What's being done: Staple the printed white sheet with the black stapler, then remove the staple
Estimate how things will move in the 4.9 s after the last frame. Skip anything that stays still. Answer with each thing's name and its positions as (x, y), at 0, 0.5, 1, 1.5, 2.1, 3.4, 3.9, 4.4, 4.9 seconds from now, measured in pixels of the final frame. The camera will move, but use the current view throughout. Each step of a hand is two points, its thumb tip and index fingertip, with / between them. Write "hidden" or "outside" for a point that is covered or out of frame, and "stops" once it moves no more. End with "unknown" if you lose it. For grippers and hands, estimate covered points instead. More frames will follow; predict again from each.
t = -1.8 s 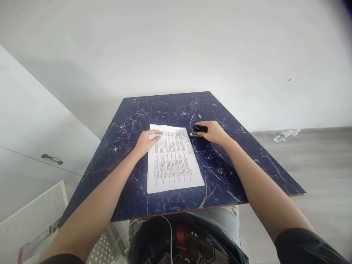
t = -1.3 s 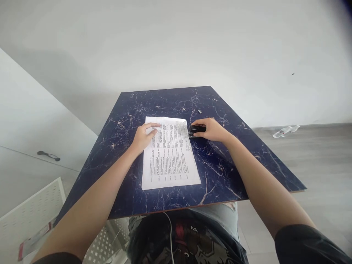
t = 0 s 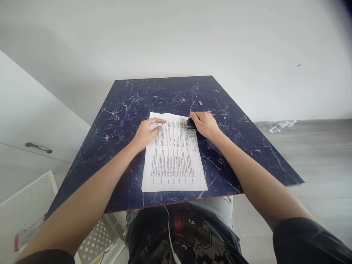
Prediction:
black stapler: (192, 123) (192, 124) (192, 123) (191, 123) (191, 123) (198, 121) (204, 120) (167, 140) (183, 144)
printed white sheet: (173, 152) (174, 151) (174, 151) (174, 150) (176, 150) (175, 151) (173, 148) (174, 148) (183, 147)
left hand: (161, 127)/(165, 123) (159, 127)/(163, 123) (159, 127)/(163, 123) (159, 126)/(163, 123) (160, 127)/(164, 123) (162, 131)/(164, 128) (164, 139)/(163, 126) (140, 114)/(148, 118) (138, 115)/(146, 119)
right hand: (191, 113)/(191, 122) (192, 112)/(192, 124) (192, 112)/(192, 123) (192, 113)/(193, 124) (192, 113)/(191, 122) (201, 109)/(200, 118) (200, 120)/(203, 119) (160, 146)/(164, 141) (182, 148)/(170, 134)

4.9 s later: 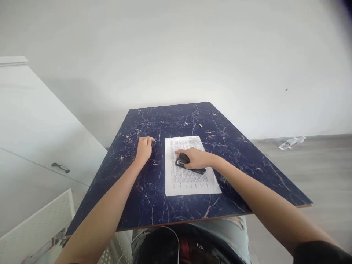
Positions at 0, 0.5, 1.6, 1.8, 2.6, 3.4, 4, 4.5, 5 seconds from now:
black stapler: (188, 163) (233, 162) (202, 159) (178, 160) (144, 167) (140, 166) (140, 166) (137, 166) (180, 156)
printed white sheet: (189, 166) (231, 164) (200, 162) (176, 164) (144, 170) (140, 169) (140, 169) (136, 170) (178, 161)
left hand: (149, 138)/(155, 141) (150, 139)/(156, 143) (117, 144)/(114, 143) (115, 145)/(114, 143) (115, 144)/(114, 143) (117, 143)/(111, 142) stops
right hand: (187, 166)/(176, 154) (233, 149)/(218, 152) (179, 136)/(180, 127) (153, 139)/(155, 131) (126, 141)/(130, 134) (181, 140)/(185, 143) (190, 138)/(194, 143) (137, 176)/(137, 168) (180, 164)/(174, 157)

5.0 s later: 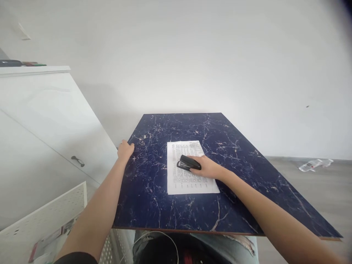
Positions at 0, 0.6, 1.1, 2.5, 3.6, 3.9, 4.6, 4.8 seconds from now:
black stapler: (189, 164) (191, 161) (187, 158) (187, 158) (187, 158) (187, 158) (188, 152) (187, 154)
left hand: (132, 144)/(126, 142) (181, 169)/(181, 158) (175, 165)/(176, 159) (175, 165)/(176, 158) (175, 165)/(176, 158) (175, 165)/(176, 159) (171, 147)/(176, 149) (172, 149)/(175, 149)
right hand: (190, 171)/(184, 163) (198, 167)/(197, 163) (198, 156)/(195, 155) (197, 158)/(191, 156) (196, 158)/(191, 156) (192, 162)/(191, 155) (196, 159)/(188, 156) (195, 162)/(186, 161)

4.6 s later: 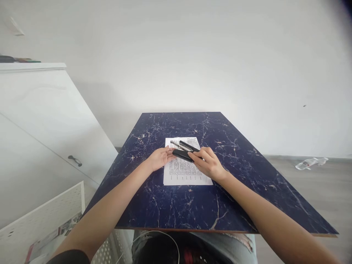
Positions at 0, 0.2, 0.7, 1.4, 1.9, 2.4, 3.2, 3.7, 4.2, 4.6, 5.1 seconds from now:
small strip of staples: hidden hidden hidden hidden hidden (202, 138) (219, 137) (217, 135) stops
left hand: (170, 146)/(175, 148) (171, 148)/(174, 148) (160, 139)/(163, 142) (172, 151)/(175, 150) (183, 162)/(187, 163) (165, 145)/(167, 148) (149, 143)/(150, 139) (150, 143)/(151, 143) (162, 142)/(165, 142) (169, 150)/(171, 145) (174, 156)/(176, 154)
right hand: (195, 158)/(187, 155) (194, 161)/(185, 160) (194, 151)/(195, 148) (189, 158)/(191, 151) (188, 165)/(181, 164) (207, 144)/(203, 145) (223, 140)/(222, 138) (218, 141)/(216, 139) stops

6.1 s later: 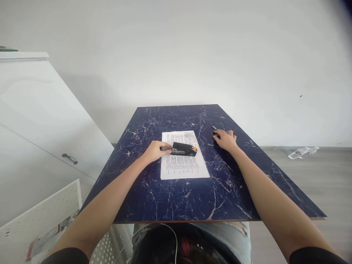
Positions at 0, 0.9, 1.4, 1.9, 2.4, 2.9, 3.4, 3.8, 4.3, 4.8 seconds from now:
left hand: (171, 152)/(173, 149) (170, 151)/(172, 149) (170, 151)/(172, 148) (166, 140)/(166, 139) (168, 144)/(167, 141) (169, 151)/(171, 146) (169, 151)/(171, 147) (168, 151)/(170, 150) (164, 149)/(166, 146) (171, 148)/(175, 145)
right hand: (214, 135)/(213, 132) (214, 135)/(213, 132) (214, 135)/(213, 132) (214, 135)/(213, 133) (214, 135)/(213, 133) (214, 135)/(213, 133) (214, 135)/(213, 133) (214, 135)/(213, 132) (193, 154)/(188, 143) (190, 155)/(186, 144)

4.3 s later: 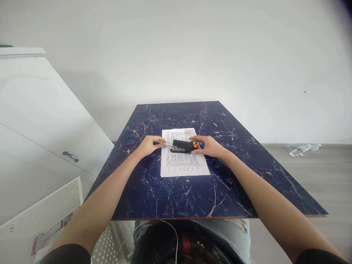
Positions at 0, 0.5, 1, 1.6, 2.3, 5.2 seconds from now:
black stapler: (184, 146) (184, 146) (183, 146) (201, 151) (235, 157) (143, 154)
printed white sheet: (182, 153) (182, 153) (183, 153) (200, 158) (233, 165) (144, 162)
left hand: (164, 146)/(166, 144) (171, 146)/(175, 142) (154, 134)/(152, 130) (149, 135)/(142, 131) (149, 135)/(142, 131) (119, 138)/(119, 140)
right hand: (193, 152)/(188, 140) (190, 153)/(186, 142) (186, 153)/(183, 144) (205, 159)/(203, 152) (258, 151)/(240, 139) (137, 133)/(137, 137)

